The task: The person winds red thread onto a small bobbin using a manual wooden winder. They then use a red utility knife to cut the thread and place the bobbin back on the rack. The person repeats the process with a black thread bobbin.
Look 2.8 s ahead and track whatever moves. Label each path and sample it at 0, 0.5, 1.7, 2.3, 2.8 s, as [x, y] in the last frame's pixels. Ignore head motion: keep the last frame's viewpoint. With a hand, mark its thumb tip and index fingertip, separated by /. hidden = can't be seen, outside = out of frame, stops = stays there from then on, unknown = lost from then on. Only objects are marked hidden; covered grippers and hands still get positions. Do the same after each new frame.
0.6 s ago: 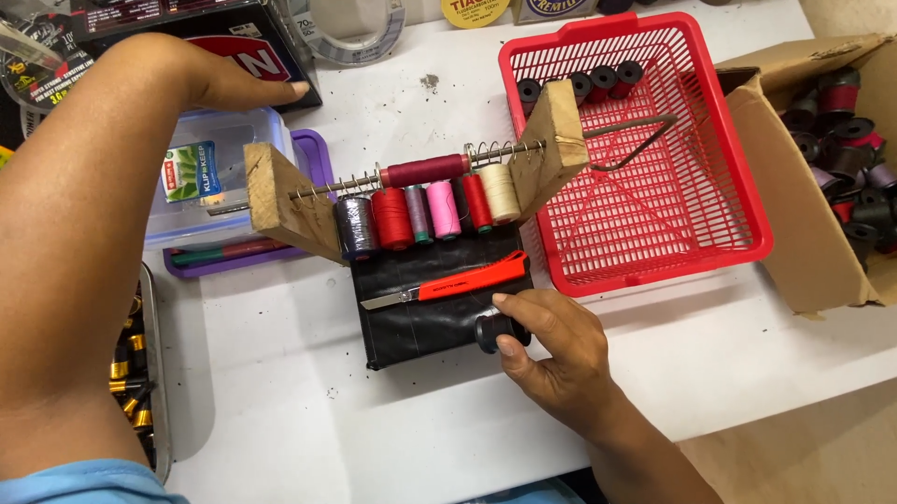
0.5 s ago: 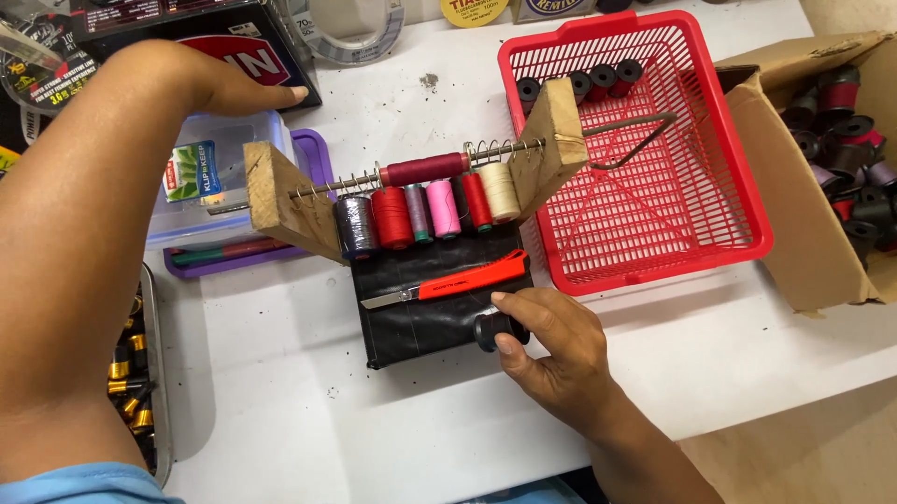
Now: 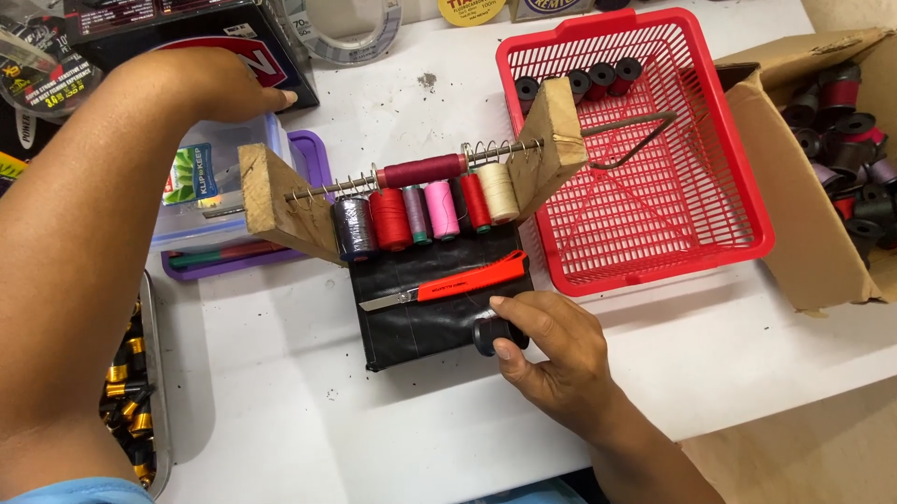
black plastic bobbin: [495, 335] [492, 336] [490, 340] [527, 315] [521, 319]
left hand: [295, 96]/[245, 90] [164, 116]/[181, 110] [272, 91]/[227, 77] [265, 90]/[210, 62] [251, 92]/[210, 80]
right hand: [499, 341]/[498, 305] [495, 344]/[495, 307] [493, 349]/[491, 312] [548, 316]/[531, 287] [540, 319]/[524, 288]

